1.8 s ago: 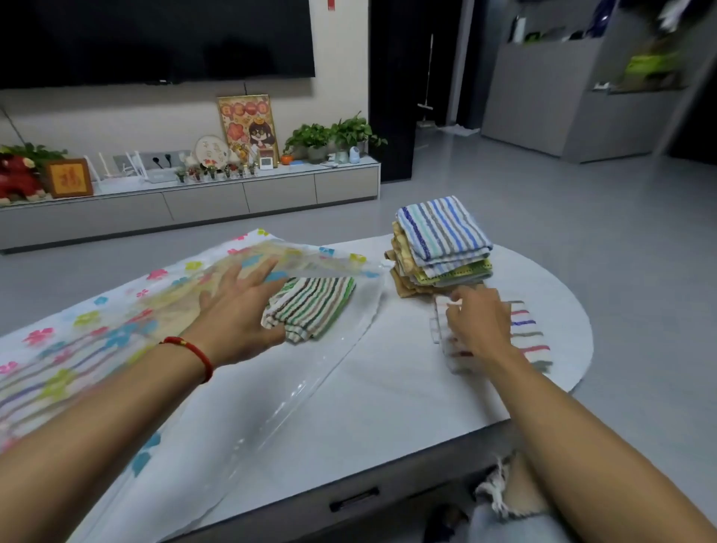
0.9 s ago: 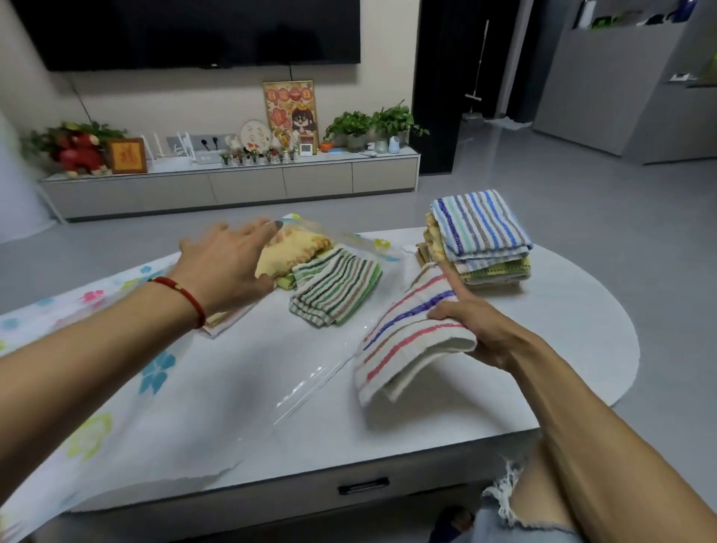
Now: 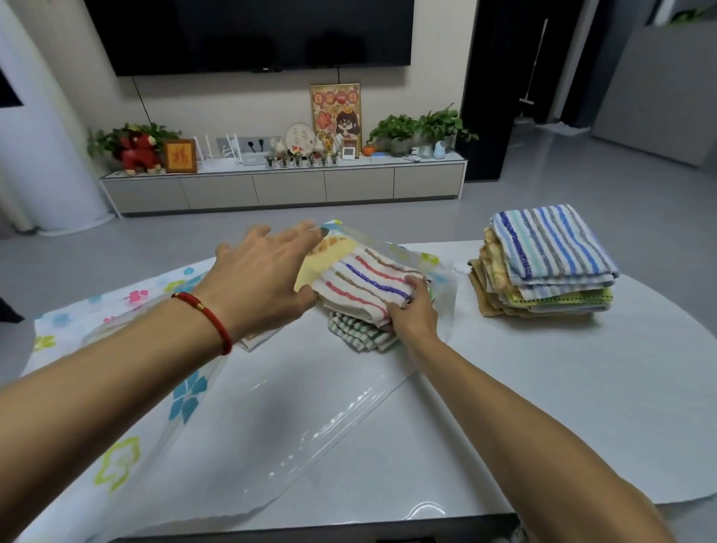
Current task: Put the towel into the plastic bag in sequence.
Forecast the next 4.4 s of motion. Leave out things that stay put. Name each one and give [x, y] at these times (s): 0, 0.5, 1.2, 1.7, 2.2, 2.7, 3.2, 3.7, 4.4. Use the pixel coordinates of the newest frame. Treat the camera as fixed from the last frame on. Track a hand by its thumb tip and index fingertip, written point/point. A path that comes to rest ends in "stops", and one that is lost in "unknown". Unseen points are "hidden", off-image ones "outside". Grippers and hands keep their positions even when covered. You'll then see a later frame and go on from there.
clear plastic bag with flower print: [241, 358] [257, 350] [267, 334] [213, 357] [206, 369] [199, 378] [203, 375] [232, 357] [258, 326]
blue striped towel: [552, 244] [552, 244] [543, 256] [507, 423] [292, 357] [289, 349] [293, 341] [296, 367] [296, 367]
yellow towel with orange lettered bands: [497, 266] [497, 266] [497, 266] [497, 266] [497, 266] [497, 266] [497, 266] [497, 266] [540, 257]
left hand: [324, 286]/[326, 223] [352, 295]/[360, 241] [338, 299]/[348, 254] [255, 366]/[277, 306] [245, 320]/[257, 248] [249, 333]/[268, 271] [258, 344]/[276, 272] [335, 320]/[345, 260] [319, 332]/[336, 282]
right hand: [394, 304]/[407, 278] [547, 271]/[543, 270] [555, 248]/[551, 232] [497, 358]/[471, 349] [310, 381]/[318, 362] [307, 354]/[317, 334] [281, 368]/[286, 349] [520, 279]/[518, 274] [554, 261]/[544, 244]

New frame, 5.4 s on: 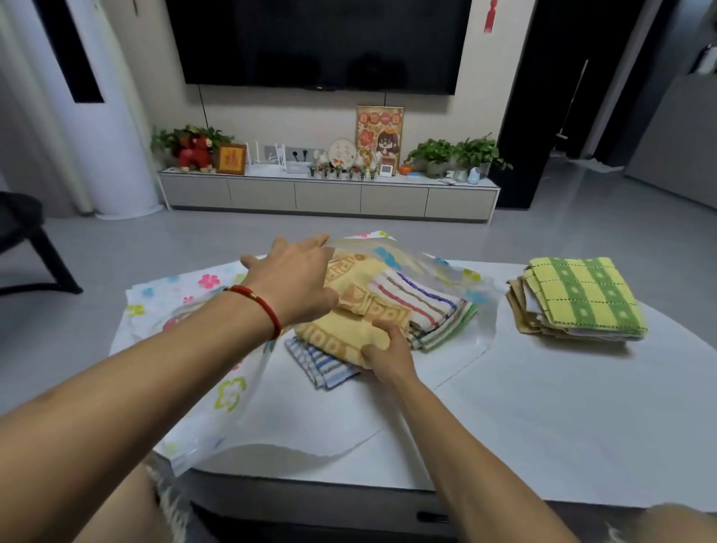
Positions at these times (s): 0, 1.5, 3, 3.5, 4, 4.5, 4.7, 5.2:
clear plastic bag with flower print: [291, 330] [301, 328] [326, 314] [293, 331] [301, 320] [306, 326] [304, 326] [299, 330]
green and yellow checked towel: [585, 294] [585, 294] [597, 310] [406, 420] [260, 373] [262, 382] [264, 375] [276, 391]
left hand: [328, 293]/[332, 256] [332, 287]/[337, 243] [330, 322]/[331, 308] [273, 347]/[266, 328] [257, 351]/[273, 308] [269, 361]/[289, 314] [279, 354]/[290, 314] [375, 330]/[389, 301]
right hand: [366, 348]/[373, 322] [379, 317]/[393, 304] [613, 295]/[600, 272] [413, 376]/[403, 356] [249, 415]/[248, 391] [277, 415]/[271, 389] [286, 406]/[263, 385] [528, 347]/[513, 344]

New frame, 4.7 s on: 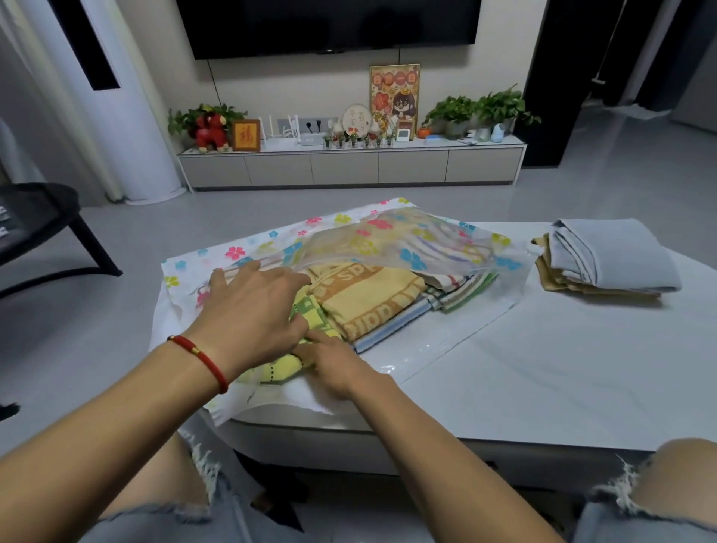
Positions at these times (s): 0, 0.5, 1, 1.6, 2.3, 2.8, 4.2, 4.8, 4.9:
clear plastic bag with flower print: [325, 286] [321, 291] [389, 264] [344, 275] [342, 277] [332, 277] [351, 287] [338, 293] [337, 288]
green and yellow checked towel: [291, 336] [302, 359] stops
light gray towel: [613, 254] [613, 254] [602, 249] [639, 281] [402, 256] stops
tan towel: [566, 283] [566, 283] [566, 283] [566, 283] [566, 283] [566, 283] [620, 267] [436, 347] [369, 321]
left hand: [303, 312]/[311, 275] [395, 289]/[407, 261] [437, 252]/[440, 224] [414, 275]/[433, 236] [393, 226]/[408, 171] [404, 252]/[420, 204] [389, 256]/[383, 224] [304, 305]/[314, 264] [301, 293]/[309, 249]
right hand: [314, 364]/[291, 346] [552, 302]/[537, 299] [625, 253]/[645, 241] [663, 273]/[642, 244] [397, 264]/[408, 252] [472, 283]/[465, 285] [644, 255]/[640, 253] [464, 333]/[453, 297] [393, 313]/[393, 281]

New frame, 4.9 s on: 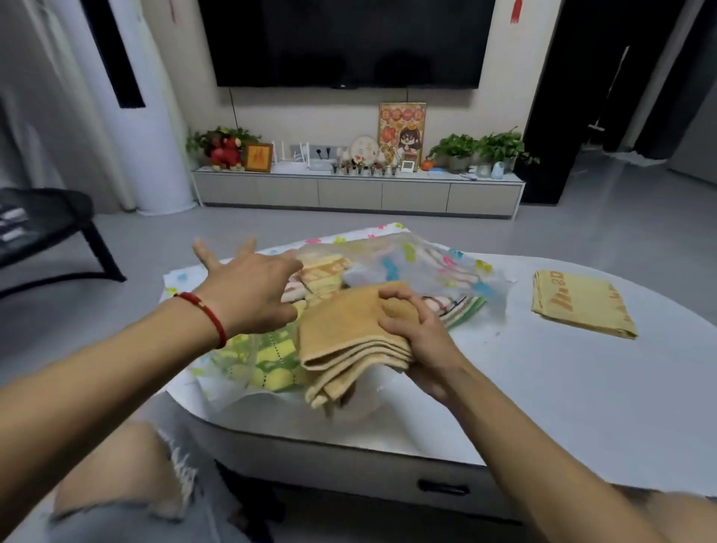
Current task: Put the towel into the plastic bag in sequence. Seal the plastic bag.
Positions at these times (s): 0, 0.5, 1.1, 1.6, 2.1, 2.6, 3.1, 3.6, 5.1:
clear plastic bag with flower print: [325, 302] [330, 295] [333, 292] [340, 305] [369, 292] [332, 303] [322, 301] [331, 295] [334, 303]
tan towel: [353, 336] [279, 328] [284, 346] [285, 363] stops
pale yellow towel with orange logo: [581, 302] [581, 302] [581, 302] [581, 302] [575, 295] [554, 364] [386, 352] [318, 306] [299, 298]
left hand: [291, 304]/[303, 265] [292, 284]/[297, 241] [299, 298]/[312, 258] [403, 299]/[418, 272] [427, 289]/[431, 271] [383, 311]/[389, 290] [327, 265]/[339, 233] [328, 266]/[338, 237] [320, 371]/[340, 346]
right hand: [375, 329]/[376, 300] [301, 327]/[287, 302] [317, 337]/[324, 323] [571, 331]/[570, 329] [602, 318]/[595, 314] [582, 366]/[556, 352] [402, 335]/[381, 312] [309, 324]/[309, 299] [440, 410]/[440, 394]

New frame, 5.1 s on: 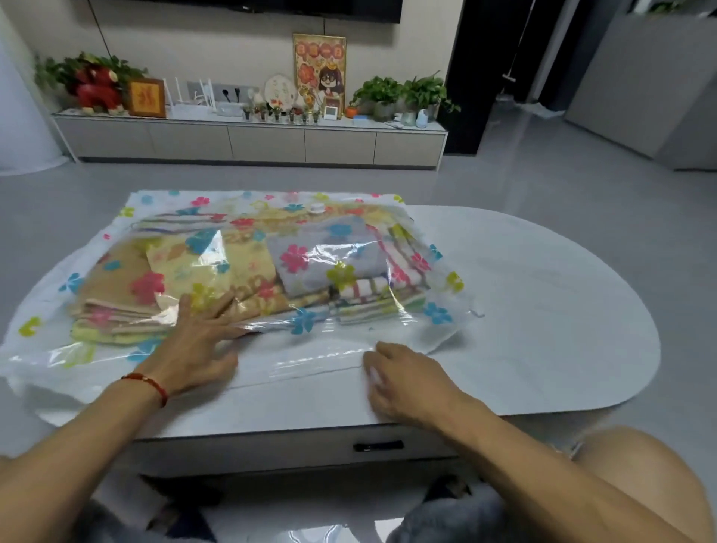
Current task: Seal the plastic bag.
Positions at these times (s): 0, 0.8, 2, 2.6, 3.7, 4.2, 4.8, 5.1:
clear plastic bag with flower print: [247, 274] [274, 278] [286, 280] [281, 279] [270, 279] [262, 284] [267, 291] [269, 293]
small white sealing clip: [476, 312] [482, 331] [457, 341] [428, 342] hidden hidden hidden hidden
left hand: [237, 355]/[261, 323] [478, 335]/[467, 312] [451, 337]/[441, 340] [425, 340]/[419, 335] [354, 355]/[348, 357] [272, 373]/[270, 367] [196, 384]/[193, 384] [151, 392]/[145, 393]
right hand: [374, 377]/[373, 359] [470, 324]/[467, 329] [478, 331]/[491, 352] [447, 345]/[448, 327] [407, 358]/[389, 348] [391, 371]/[386, 353] [357, 382]/[322, 359] [311, 387]/[303, 363]

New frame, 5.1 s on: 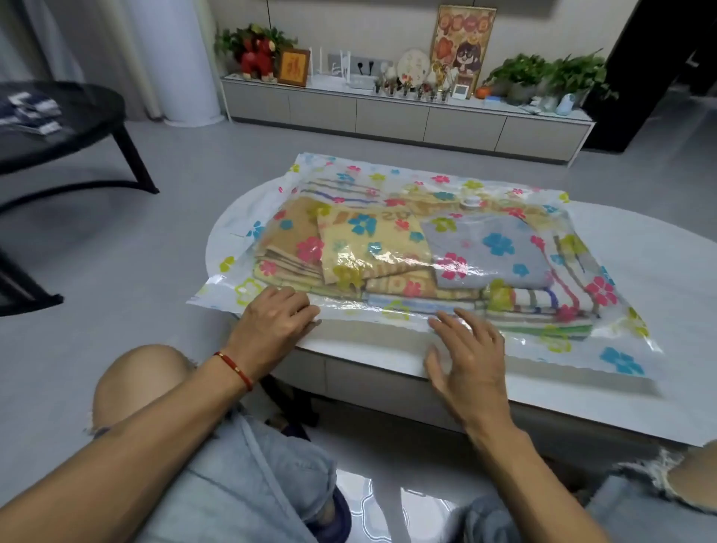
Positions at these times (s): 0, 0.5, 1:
left hand: [313, 312]/[308, 312] [266, 304]/[254, 307] [206, 307]/[200, 306]
right hand: [439, 346]/[435, 323] [349, 330]/[334, 322] [343, 344]/[333, 327]

